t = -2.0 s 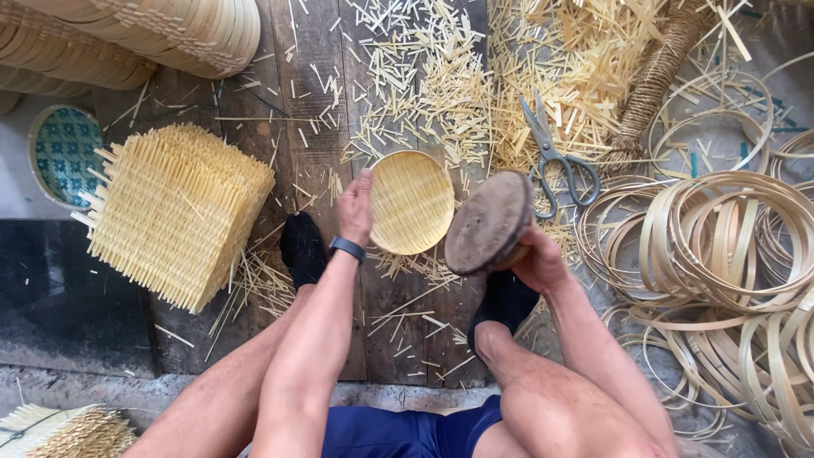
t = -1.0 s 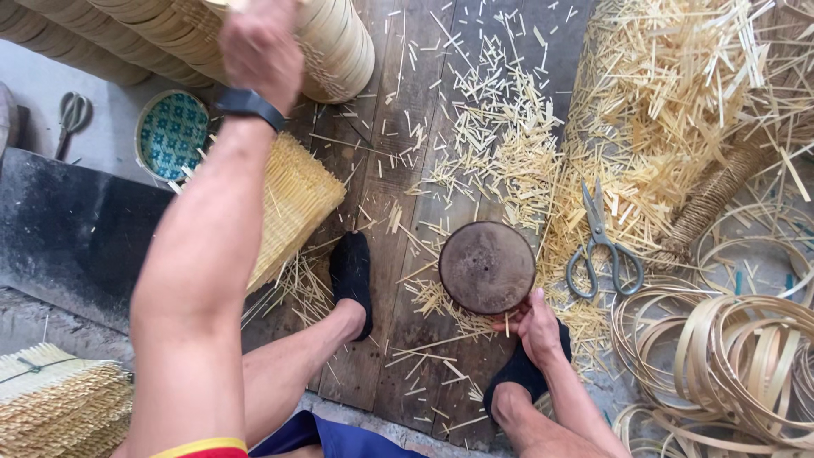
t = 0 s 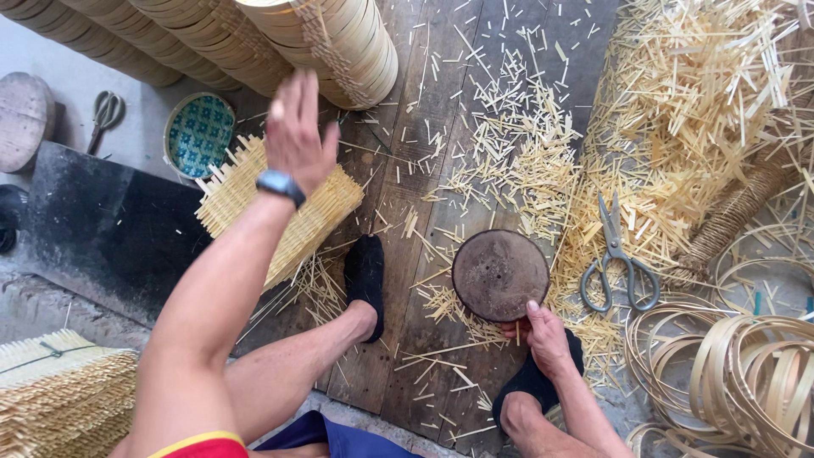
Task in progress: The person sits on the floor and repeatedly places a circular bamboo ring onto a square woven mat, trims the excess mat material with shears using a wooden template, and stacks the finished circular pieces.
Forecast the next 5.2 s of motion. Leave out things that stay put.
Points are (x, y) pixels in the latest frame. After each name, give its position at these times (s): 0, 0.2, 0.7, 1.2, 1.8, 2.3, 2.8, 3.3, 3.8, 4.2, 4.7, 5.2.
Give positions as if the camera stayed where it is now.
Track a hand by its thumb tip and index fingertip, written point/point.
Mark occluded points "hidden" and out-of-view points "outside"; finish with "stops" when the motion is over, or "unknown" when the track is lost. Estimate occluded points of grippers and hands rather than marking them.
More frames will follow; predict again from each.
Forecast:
round woven bamboo tray: (267, 3) (267, 3) (248, 1) outside outside hidden hidden hidden hidden hidden hidden hidden
square woven bamboo mat: (261, 216) (261, 216) (261, 216) (261, 216) (261, 216) (263, 215) (314, 181) (502, 266) (507, 267) stops
thin bamboo ring: (775, 288) (775, 288) (775, 288) (775, 288) (775, 288) (775, 288) (775, 288) (775, 288) (775, 288) (803, 299) (639, 244) (583, 382)
left hand: (332, 125)/(304, 71) (318, 153)/(294, 119) outside outside (295, 10)/outside (317, 257)/(278, 203) (322, 199)/(328, 195) (478, 279)/(466, 246) (464, 260)/(455, 248) (461, 246)/(432, 219) (550, 231)/(561, 219) (557, 254)/(547, 298)
right hand: (531, 302)/(514, 311) (531, 300)/(512, 309) (532, 306)/(512, 317) (531, 306)/(511, 320) (533, 306)/(512, 319) (521, 304)/(504, 307) (565, 283)/(573, 278) (543, 291)/(549, 288) (576, 287)/(586, 284) (713, 304)/(746, 287) (546, 299)/(558, 288) (547, 303)/(557, 297)

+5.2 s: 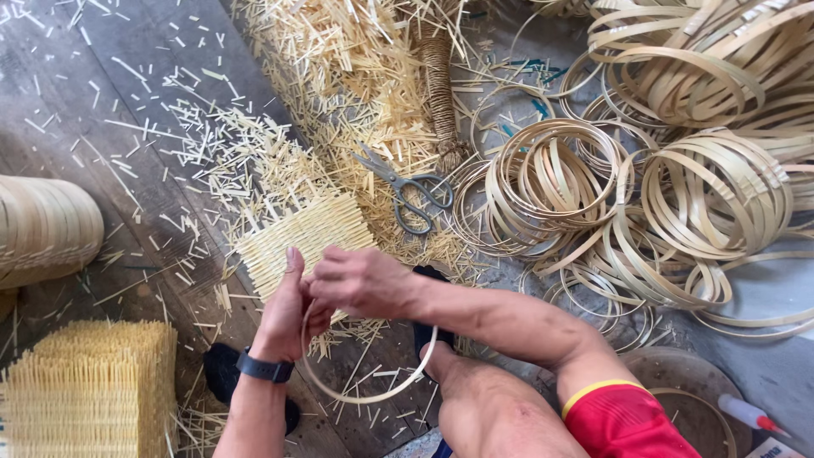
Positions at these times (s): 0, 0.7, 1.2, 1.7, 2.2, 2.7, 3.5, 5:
square woven bamboo mat: (305, 248) (305, 248) (305, 248) (305, 248) (305, 248) (305, 248) (305, 248) (336, 271)
thin bamboo ring: (369, 337) (310, 298) (307, 340) (308, 289) (303, 277) (310, 281) (310, 285) (330, 279)
left hand: (291, 252)/(321, 287) (226, 288)/(249, 301) (234, 295)/(243, 320) (272, 300)/(265, 294) (267, 291)/(260, 290) (274, 295)/(267, 293) (276, 293)/(268, 292) (305, 226)/(307, 224)
right hand: (312, 298)/(317, 285) (372, 219)/(364, 244) (341, 248)/(362, 280) (350, 255)/(350, 249) (351, 250)/(352, 245) (355, 253)/(355, 245) (353, 250)/(361, 245) (316, 229)/(321, 214)

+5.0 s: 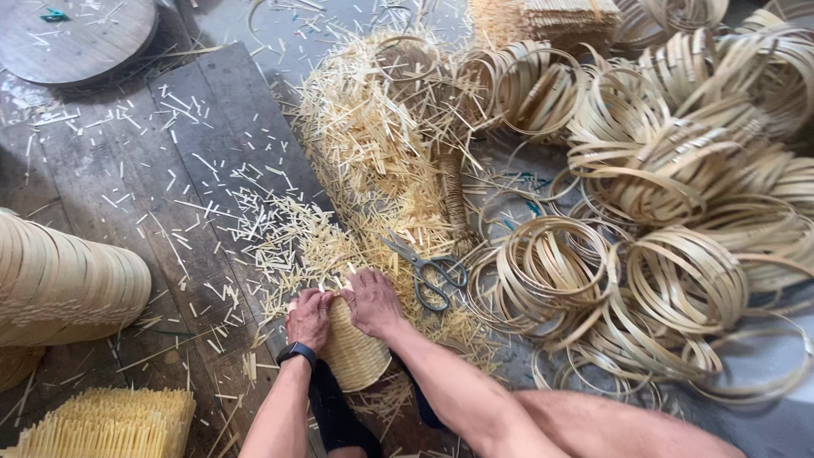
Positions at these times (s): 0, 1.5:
square woven bamboo mat: (352, 341) (338, 354)
thin bamboo ring: (352, 343) (338, 352)
left hand: (329, 297)/(329, 297) (330, 330)/(316, 312)
right hand: (345, 296)/(350, 284) (416, 288)/(429, 274)

